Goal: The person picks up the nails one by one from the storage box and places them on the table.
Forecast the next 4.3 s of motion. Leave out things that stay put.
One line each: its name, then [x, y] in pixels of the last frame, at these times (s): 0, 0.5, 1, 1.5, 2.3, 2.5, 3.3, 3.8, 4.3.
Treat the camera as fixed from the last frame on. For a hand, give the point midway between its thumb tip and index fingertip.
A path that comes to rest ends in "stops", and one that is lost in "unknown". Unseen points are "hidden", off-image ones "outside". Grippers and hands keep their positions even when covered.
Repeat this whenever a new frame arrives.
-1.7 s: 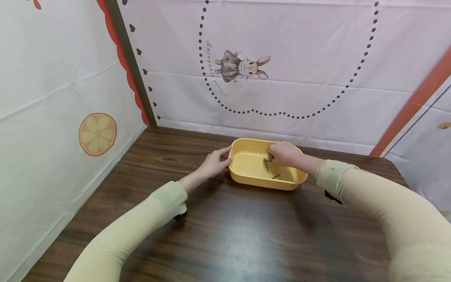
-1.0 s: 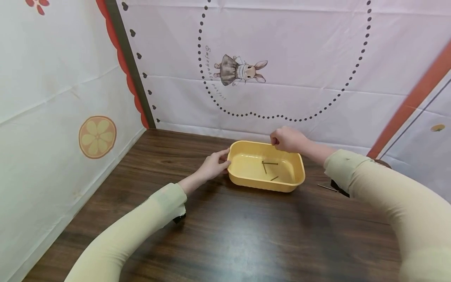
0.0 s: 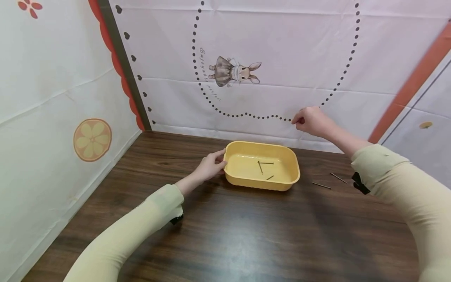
metal nail: [297, 123] [312, 126] [331, 133] [343, 146] [350, 165] [348, 168] [344, 174] [346, 176] [349, 177]
right hand: [295, 124] [307, 126] [324, 134] [338, 146] [347, 165] [346, 168] [342, 170] [344, 167] [345, 141]

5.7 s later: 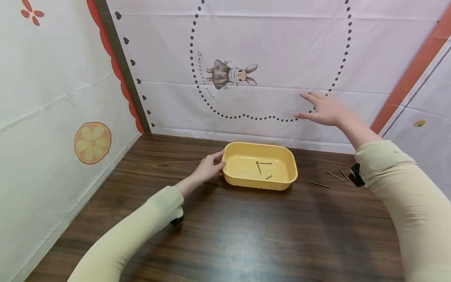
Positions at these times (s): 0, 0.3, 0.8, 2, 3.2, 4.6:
metal nail: [264, 163] [264, 163] [264, 163] [264, 163] [263, 162] [278, 138]
right hand: [296, 103] [275, 116] [266, 127] [259, 160] [267, 162] [282, 139]

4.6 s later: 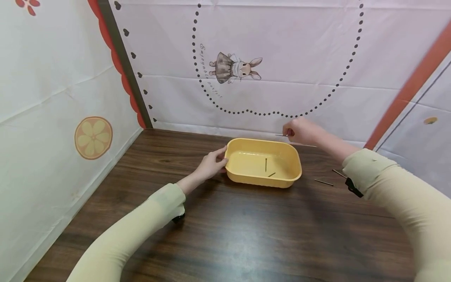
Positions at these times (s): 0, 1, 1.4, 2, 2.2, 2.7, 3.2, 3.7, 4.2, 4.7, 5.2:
metal nail: [283, 135] [301, 135] [314, 147] [320, 166] [320, 169] [320, 178] [319, 183] [320, 185] stops
right hand: [287, 136] [305, 137] [315, 150] [323, 168] [323, 172] [323, 181] [322, 187] [323, 189] [323, 189] [323, 183] [319, 154]

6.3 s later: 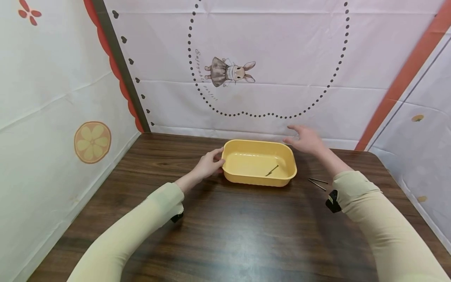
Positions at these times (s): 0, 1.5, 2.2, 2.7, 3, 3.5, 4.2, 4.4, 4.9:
left hand: [222, 154] [245, 152] [259, 160] [262, 167] [265, 166] [271, 163] [272, 162] [272, 163] [270, 165]
right hand: [284, 132] [287, 150] stops

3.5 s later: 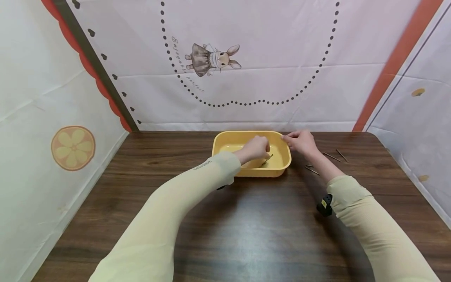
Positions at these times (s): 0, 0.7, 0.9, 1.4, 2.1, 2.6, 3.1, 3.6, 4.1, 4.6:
metal nail: [268, 158] [271, 158] [273, 161] [269, 158] [252, 142] [231, 130] [211, 135] [203, 151] [194, 166] [195, 167]
left hand: [263, 155] [265, 154] [265, 155] [262, 157] [244, 143] [223, 133] [203, 139] [194, 157] [190, 166] [189, 169]

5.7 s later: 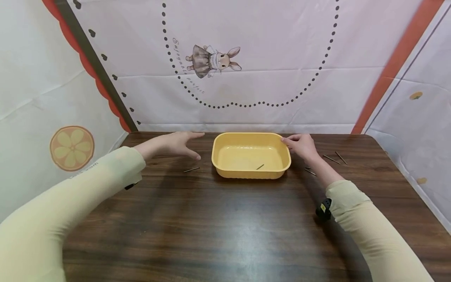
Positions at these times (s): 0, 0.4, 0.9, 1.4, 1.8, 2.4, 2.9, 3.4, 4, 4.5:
left hand: [200, 145] [209, 135] [236, 128] [258, 144] [264, 153] [261, 164] [257, 167] [253, 168] [249, 167] [246, 165]

